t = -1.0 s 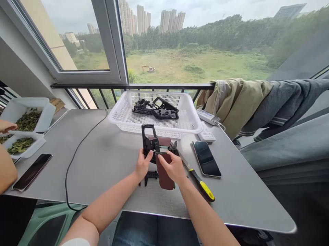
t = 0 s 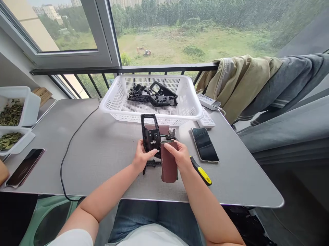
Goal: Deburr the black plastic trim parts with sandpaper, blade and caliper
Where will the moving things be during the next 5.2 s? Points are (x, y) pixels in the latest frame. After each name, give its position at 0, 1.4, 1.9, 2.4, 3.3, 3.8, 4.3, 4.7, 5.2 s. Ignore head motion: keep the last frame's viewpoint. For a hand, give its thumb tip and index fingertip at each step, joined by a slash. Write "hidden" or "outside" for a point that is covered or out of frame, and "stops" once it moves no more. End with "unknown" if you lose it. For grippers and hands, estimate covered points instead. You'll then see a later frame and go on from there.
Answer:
black plastic trim part: (151, 135) (155, 136) (155, 136) (155, 136) (152, 137) (147, 134) (147, 134) (134, 130) (139, 134)
red-brown sandpaper sheet with green backing: (169, 162) (172, 164) (172, 164) (170, 164) (167, 167) (168, 161) (166, 164) (172, 142) (165, 130)
left hand: (157, 149)/(149, 142) (158, 150)/(154, 139) (157, 150)/(154, 140) (158, 150)/(156, 140) (155, 148)/(148, 141) (153, 145)/(144, 143) (153, 145)/(144, 143) (137, 138)/(133, 140) (136, 137)/(136, 138)
right hand: (165, 143)/(167, 148) (168, 142)/(168, 147) (167, 143)/(168, 147) (167, 144)/(167, 147) (162, 148)/(163, 153) (162, 145)/(166, 151) (161, 147)/(165, 152) (182, 133)/(180, 135) (165, 142)/(168, 128)

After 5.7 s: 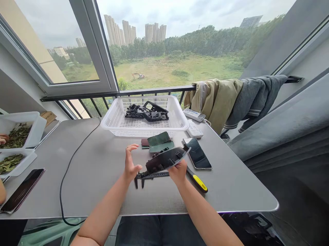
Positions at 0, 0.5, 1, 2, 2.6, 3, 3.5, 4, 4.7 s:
black plastic trim part: (138, 151) (139, 156) (136, 154) (144, 164) (145, 165) (140, 157) (141, 158) (144, 168) (144, 168)
dark gray wiping cloth: (163, 147) (163, 147) (168, 155) (143, 145) (147, 143) (135, 171) (135, 174) (149, 141) (154, 142)
left hand: (140, 164)/(139, 152) (132, 145)/(143, 146) (128, 144)/(139, 144) (141, 149)/(145, 151) (141, 152)/(146, 150) (135, 148)/(139, 149) (136, 148)/(141, 149) (143, 154)/(149, 152) (140, 155)/(149, 153)

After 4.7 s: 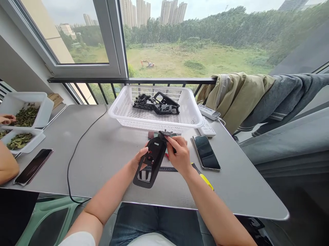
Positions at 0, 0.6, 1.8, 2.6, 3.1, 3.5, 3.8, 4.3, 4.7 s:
black plastic trim part: (151, 161) (149, 161) (150, 156) (148, 149) (146, 145) (142, 145) (138, 144) (143, 147) (146, 145)
dark gray wiping cloth: (169, 136) (153, 136) (159, 137) (150, 147) (144, 166) (159, 154) (167, 150) (167, 141) (149, 151)
left hand: (148, 147)/(157, 146) (148, 141)/(155, 146) (147, 143)/(151, 148) unknown
right hand: (170, 142)/(163, 137) (158, 140)/(151, 137) (158, 145)/(153, 144) (148, 156)/(145, 159) (149, 174)/(140, 174) (164, 161)/(155, 160) (168, 156)/(160, 155) (170, 148)/(162, 144) (143, 157)/(148, 159)

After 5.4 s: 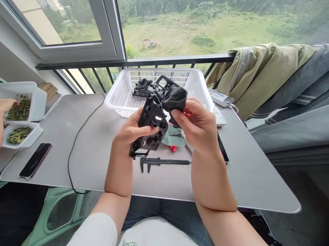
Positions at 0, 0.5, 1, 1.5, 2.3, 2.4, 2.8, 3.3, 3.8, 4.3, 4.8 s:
black plastic trim part: (151, 126) (144, 122) (153, 127) (148, 127) (150, 129) (152, 130) (148, 128) (153, 131) (153, 132) (151, 129) (150, 127)
dark gray wiping cloth: (175, 101) (179, 104) (179, 117) (170, 132) (190, 116) (171, 117) (179, 117) (174, 125) (168, 120) (167, 119) (170, 116)
left hand: (160, 127)/(158, 111) (153, 129)/(151, 109) (158, 138)/(161, 117) (148, 131)/(147, 109) (149, 141)/(150, 119) (150, 141)/(152, 119) (142, 130)/(142, 110) (156, 125)/(156, 108) (167, 127)/(159, 116) (163, 128)/(158, 114) (158, 124)/(150, 111)
right hand: (173, 111)/(169, 108) (179, 115)/(170, 114) (184, 122)/(172, 124) (178, 132)/(164, 134) (184, 119)/(179, 116) (175, 122)/(170, 120) (179, 118)/(176, 117) (172, 122)/(170, 124) (173, 126)/(163, 126) (171, 127)/(159, 123) (173, 122)/(161, 119)

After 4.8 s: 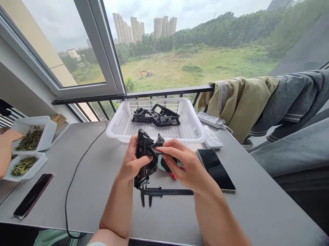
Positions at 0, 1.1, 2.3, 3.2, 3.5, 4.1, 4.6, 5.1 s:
black plastic trim part: (145, 158) (150, 167) (151, 168) (152, 165) (149, 165) (148, 157) (146, 155) (145, 154)
dark gray wiping cloth: (161, 148) (162, 151) (163, 155) (164, 147) (157, 144) (152, 163) (149, 158) (148, 160)
left hand: (153, 156)/(144, 143) (150, 148)/(148, 139) (157, 146)/(154, 140) (156, 145)/(154, 135) (152, 144)/(153, 136) (152, 141)/(149, 134) (147, 137)/(143, 131) (144, 136)/(139, 131)
right hand: (165, 153)/(153, 152) (160, 149)/(160, 151) (160, 151)/(159, 152) (171, 146)/(160, 146) (170, 149)/(154, 148) (163, 168)/(144, 168) (160, 163)/(144, 163) (149, 169)/(138, 167)

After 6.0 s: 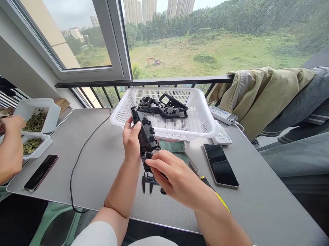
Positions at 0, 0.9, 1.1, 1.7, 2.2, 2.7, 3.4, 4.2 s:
black plastic trim part: (146, 139) (155, 143) (155, 142) (158, 146) (158, 148) (154, 146) (161, 143) (155, 136)
dark gray wiping cloth: (151, 161) (176, 154) (171, 154) (178, 166) (183, 169) (186, 172) (182, 167) (178, 168)
left hand: (142, 120)/(136, 114) (146, 122)/(145, 116) (146, 122)/(146, 116) (151, 128)/(152, 121) (152, 131)/(154, 123) (144, 128)/(145, 122) (153, 124)/(151, 120) (145, 121)/(143, 117)
right hand: (155, 167)/(146, 167) (180, 143)/(175, 139) (168, 150)/(162, 150) (177, 145)/(174, 148) (182, 142)/(183, 143) (181, 148)/(182, 150) (179, 144)/(174, 146) (170, 146)/(167, 147)

